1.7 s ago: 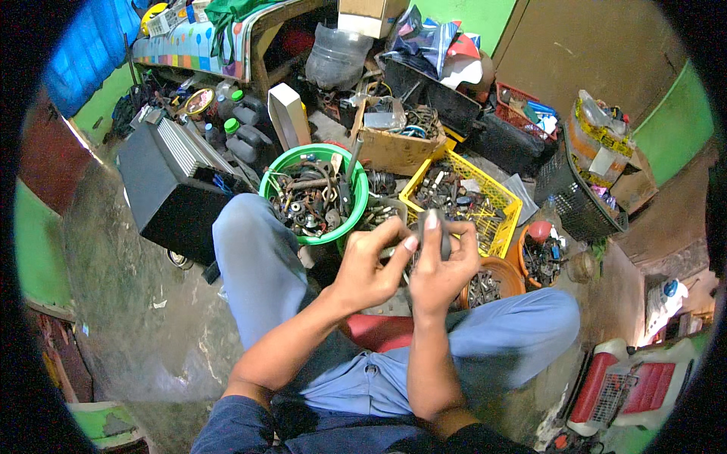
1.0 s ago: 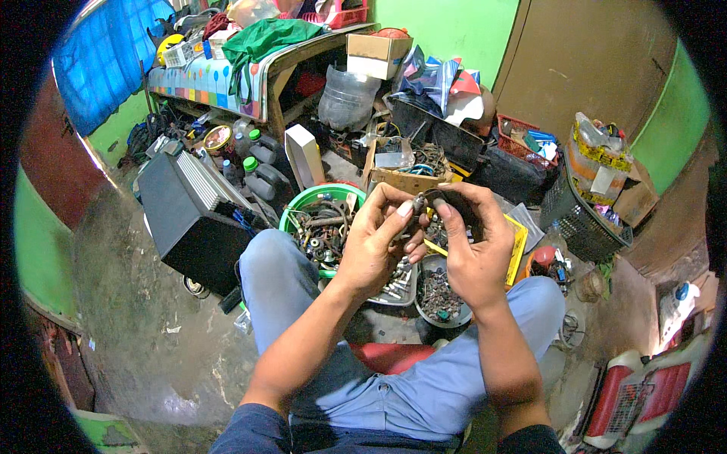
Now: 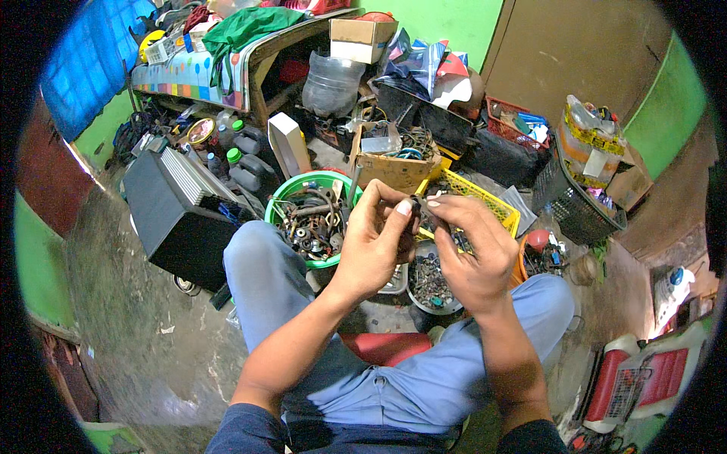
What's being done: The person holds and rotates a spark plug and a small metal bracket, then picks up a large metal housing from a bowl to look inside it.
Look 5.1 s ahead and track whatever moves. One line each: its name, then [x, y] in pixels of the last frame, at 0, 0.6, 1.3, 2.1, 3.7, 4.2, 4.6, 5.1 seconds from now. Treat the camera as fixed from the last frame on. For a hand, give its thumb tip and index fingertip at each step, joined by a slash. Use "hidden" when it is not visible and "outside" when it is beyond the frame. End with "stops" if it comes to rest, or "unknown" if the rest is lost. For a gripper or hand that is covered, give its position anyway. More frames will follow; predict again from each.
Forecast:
spark plug: [411, 216] [397, 222] [414, 217] [414, 220] [404, 226] stops
dark folded sandpaper piece: [429, 212] [426, 216] [452, 210] [445, 212] [439, 212] [440, 218] [433, 224] [445, 216]
left hand: [411, 203]/[404, 206] [414, 206]/[406, 206] [413, 207]/[408, 209] [411, 207]/[406, 210] [401, 198]/[411, 209] [404, 199]/[414, 215] stops
right hand: [439, 227]/[438, 205] [433, 232]/[438, 217] [454, 223]/[459, 210] [451, 225]/[453, 213] [444, 221]/[449, 208] [448, 227]/[451, 211] [442, 235]/[441, 218] [448, 227]/[453, 211]

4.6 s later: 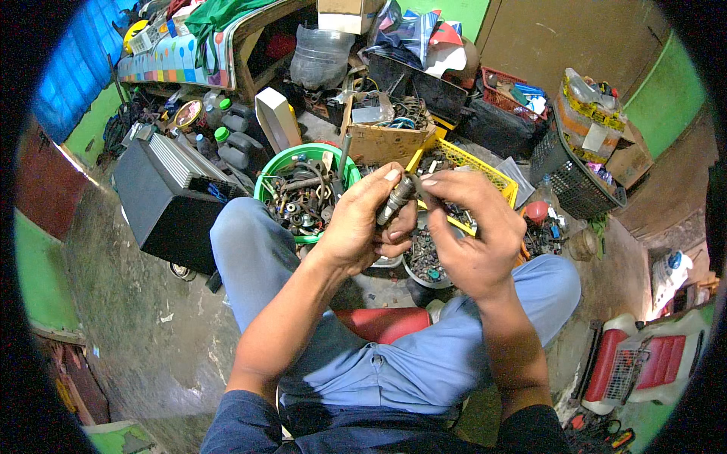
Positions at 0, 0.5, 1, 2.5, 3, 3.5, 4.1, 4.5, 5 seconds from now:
spark plug: [395, 200] [393, 197] [396, 200] [409, 194] [390, 203] [404, 187] [402, 193] [402, 193] [411, 190]
dark folded sandpaper piece: [425, 192] [439, 184] [441, 186] [446, 185] [419, 191] [440, 185] [422, 186] [421, 184] [430, 169]
left hand: [394, 168]/[405, 186] [391, 168]/[401, 185] [400, 174]/[401, 191] [412, 193]/[414, 185] [401, 194]/[403, 193] [410, 191]/[405, 187] [411, 198]/[409, 186] stops
right hand: [436, 204]/[434, 185] [442, 195]/[447, 178] [445, 182]/[445, 157] [451, 193]/[443, 171] [442, 215]/[420, 176] [460, 200]/[439, 163] [450, 208]/[428, 167] [450, 208]/[427, 167] [458, 202]/[436, 159]

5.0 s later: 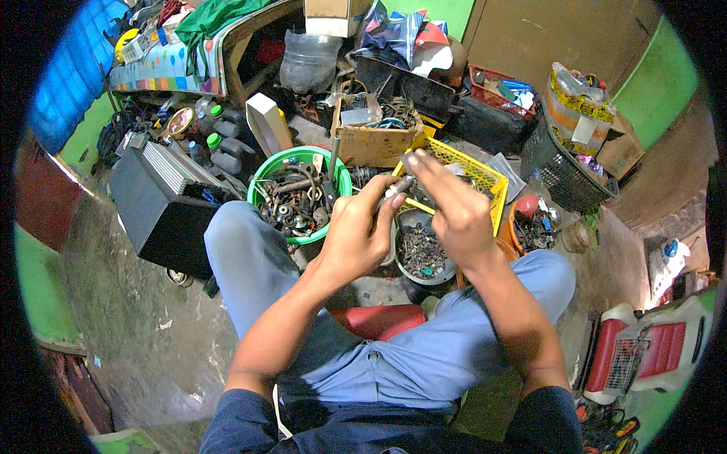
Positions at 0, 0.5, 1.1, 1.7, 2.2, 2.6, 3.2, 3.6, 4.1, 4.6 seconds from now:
spark plug: [395, 188] [393, 192] [398, 196] [403, 201] [397, 182] [400, 178] [402, 178] [383, 175] [379, 194] [384, 200]
dark folded sandpaper piece: [413, 167] [435, 182] [420, 199] [434, 194] [433, 187] [424, 177] [423, 176] [416, 179] [451, 157] [450, 186]
left hand: [397, 196]/[398, 181] [396, 195]/[397, 187] [395, 196]/[409, 208] [398, 197]/[410, 204] [390, 181]/[404, 189] [393, 182]/[405, 190] [392, 178]/[404, 202] [375, 175]/[394, 184] [394, 191]/[395, 180] [398, 195]/[399, 192]
right hand: [443, 198]/[418, 157] [454, 200]/[433, 166] [442, 209]/[419, 182] [449, 214]/[421, 181] [450, 211]/[423, 169] [439, 201]/[421, 158] [437, 198]/[419, 157] [445, 203]/[415, 161] [482, 165]/[453, 147] [450, 179]/[448, 153]

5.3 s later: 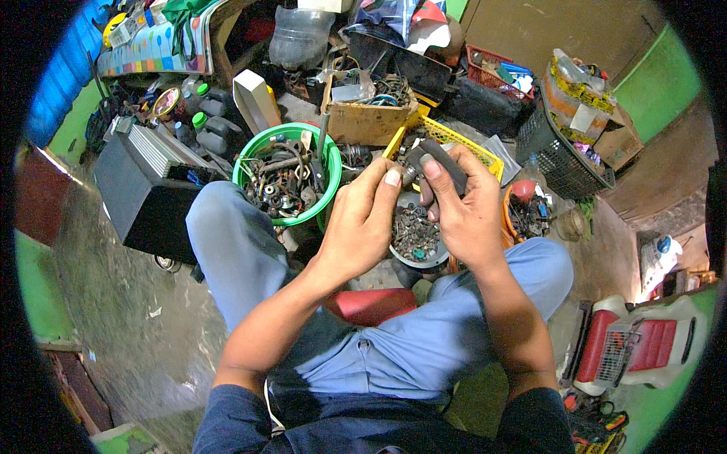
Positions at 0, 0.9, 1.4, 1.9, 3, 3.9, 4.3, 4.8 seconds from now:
dark folded sandpaper piece: [438, 165] [428, 177] [440, 173] [440, 178] [436, 180] [435, 179] [454, 162] [443, 170]
left hand: [394, 173]/[397, 182] [403, 181]/[399, 185] [403, 180]/[401, 185] [404, 180]/[401, 183] [401, 179]/[396, 181] [403, 186]/[398, 186] [394, 179]/[396, 186] [400, 184]/[400, 185]
right hand: [426, 163]/[425, 176] [426, 163]/[430, 180] [432, 166]/[430, 180] [433, 168]/[429, 183] [426, 169]/[420, 184] [420, 171]/[413, 183] [448, 150]/[436, 179] [432, 161]/[426, 181]

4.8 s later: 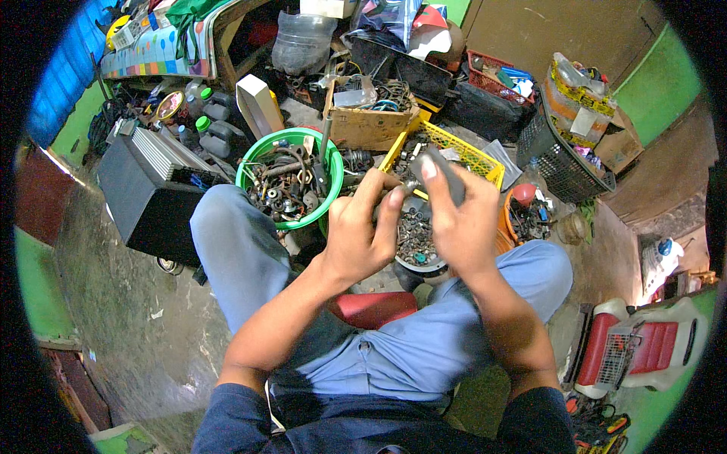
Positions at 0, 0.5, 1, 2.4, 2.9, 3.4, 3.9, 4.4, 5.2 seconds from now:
spark plug: [407, 187] [397, 189] [396, 215] [403, 199] [402, 202] [394, 203] [394, 197] [378, 212] [377, 210]
dark folded sandpaper piece: [440, 175] [454, 164] [471, 193] [457, 194] [468, 194] [469, 186] [440, 183] [423, 195] [407, 179]
left hand: [398, 189]/[398, 190] [384, 178]/[395, 188] [392, 212]/[408, 208] [416, 214]/[417, 183] [418, 217]/[417, 185] [411, 211]/[407, 183] [405, 196]/[403, 181] [404, 196]/[398, 194] [397, 186]/[388, 188]
right hand: [429, 166]/[424, 186] [442, 159]/[436, 171] [456, 193]/[455, 176] [443, 189]/[462, 154] [442, 190]/[454, 174] [445, 188]/[445, 179] [438, 185]/[438, 170] [428, 208]/[420, 181] [425, 199]/[409, 166]

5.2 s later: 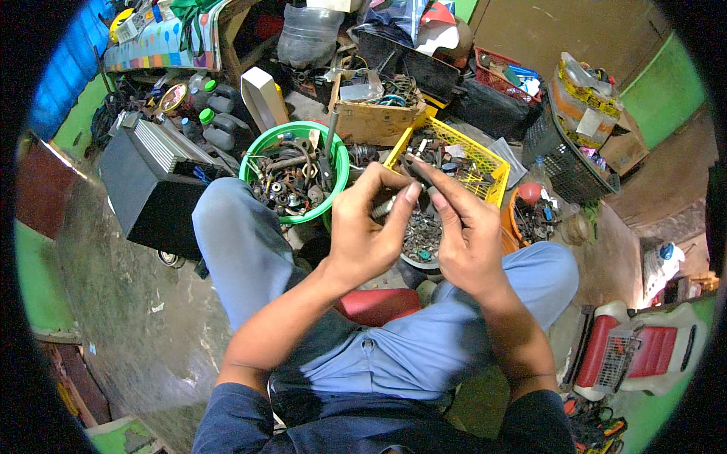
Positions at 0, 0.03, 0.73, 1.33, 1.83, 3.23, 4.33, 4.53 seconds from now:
spark plug: [387, 205] [384, 201] [384, 203] [374, 189] [377, 190] [416, 192] [410, 187] [411, 186]
dark folded sandpaper piece: [419, 175] [420, 174] [418, 172] [421, 172] [423, 171] [444, 180] [436, 187] [430, 189]
left hand: [409, 181]/[398, 183] [406, 177]/[396, 179] [406, 177]/[398, 180] [400, 166]/[392, 173] [400, 166]/[392, 177] [409, 193]/[401, 181] [404, 180]/[396, 173] [405, 179]/[400, 176]
right hand: [437, 195]/[421, 161] [437, 195]/[422, 161] [434, 194]/[422, 154] [436, 196]/[422, 158] [436, 192]/[423, 154] [471, 189]/[477, 159] [448, 197]/[441, 180] [441, 204]/[440, 174]

